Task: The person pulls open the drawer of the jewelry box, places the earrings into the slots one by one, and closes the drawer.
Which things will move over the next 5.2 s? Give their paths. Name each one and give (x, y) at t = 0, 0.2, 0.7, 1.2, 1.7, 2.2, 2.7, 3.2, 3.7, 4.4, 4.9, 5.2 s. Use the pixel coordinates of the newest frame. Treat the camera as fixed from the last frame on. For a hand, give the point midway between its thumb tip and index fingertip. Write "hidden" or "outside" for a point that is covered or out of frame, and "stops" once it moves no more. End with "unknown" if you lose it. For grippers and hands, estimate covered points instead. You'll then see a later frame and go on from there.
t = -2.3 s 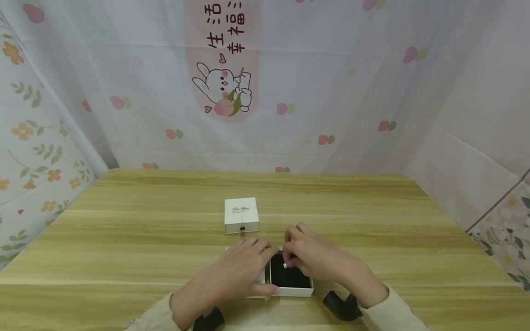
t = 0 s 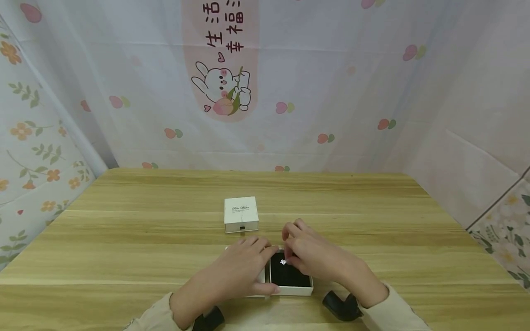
right hand: (291, 264) (291, 264) (292, 265) (293, 264) (313, 247) (344, 252) (343, 257) (341, 260) (340, 263) (336, 264) stops

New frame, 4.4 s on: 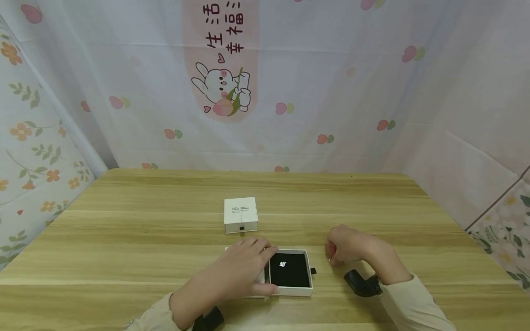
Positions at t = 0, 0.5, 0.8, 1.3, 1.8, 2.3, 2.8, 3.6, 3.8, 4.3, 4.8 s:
small silver stud earring: (330, 260) (329, 262) hidden hidden hidden (316, 250) (313, 248) (297, 257) (294, 260) stops
right hand: (335, 264) (332, 263) (333, 263) (332, 262) (327, 255) (324, 251) (318, 248) (302, 256) (299, 258) stops

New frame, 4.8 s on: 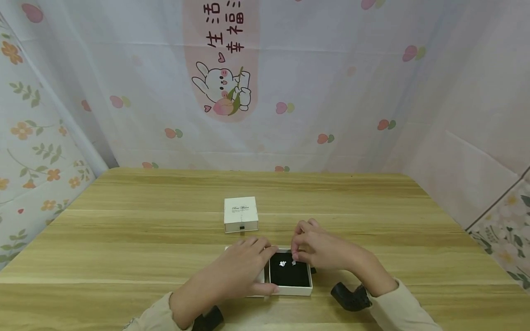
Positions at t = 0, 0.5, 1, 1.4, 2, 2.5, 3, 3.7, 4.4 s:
right hand: (297, 261) (299, 261) (301, 263) (302, 262) (301, 265) (302, 264) (303, 263) (301, 250) (293, 258)

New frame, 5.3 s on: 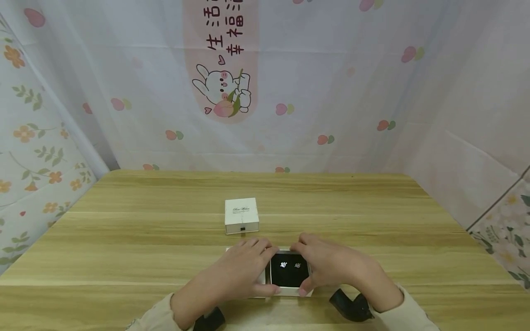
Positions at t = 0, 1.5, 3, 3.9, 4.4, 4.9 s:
left hand: (282, 270) (237, 267) (232, 275) stops

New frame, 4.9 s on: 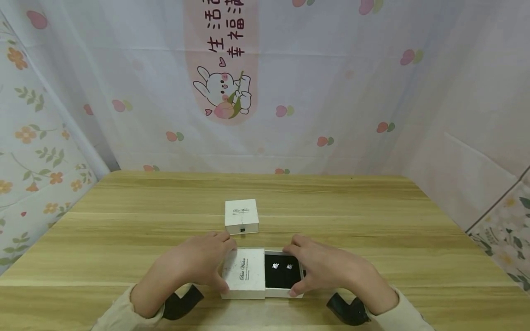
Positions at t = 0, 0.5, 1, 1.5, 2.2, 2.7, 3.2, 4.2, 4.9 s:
right hand: (288, 274) (285, 274) (283, 272) (281, 272) (278, 272) (275, 272) (271, 272) stops

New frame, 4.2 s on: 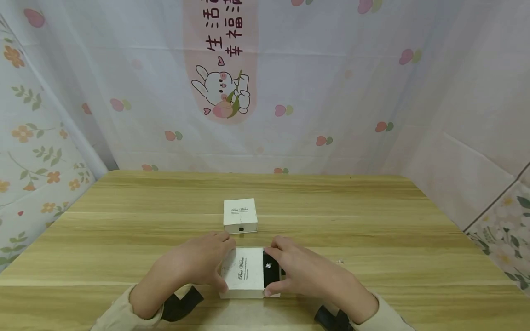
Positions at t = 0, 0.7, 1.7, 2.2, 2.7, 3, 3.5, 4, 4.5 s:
right hand: (266, 272) (266, 273) (286, 276) (289, 276) (287, 276) (287, 276) (285, 275) (281, 275) (276, 274)

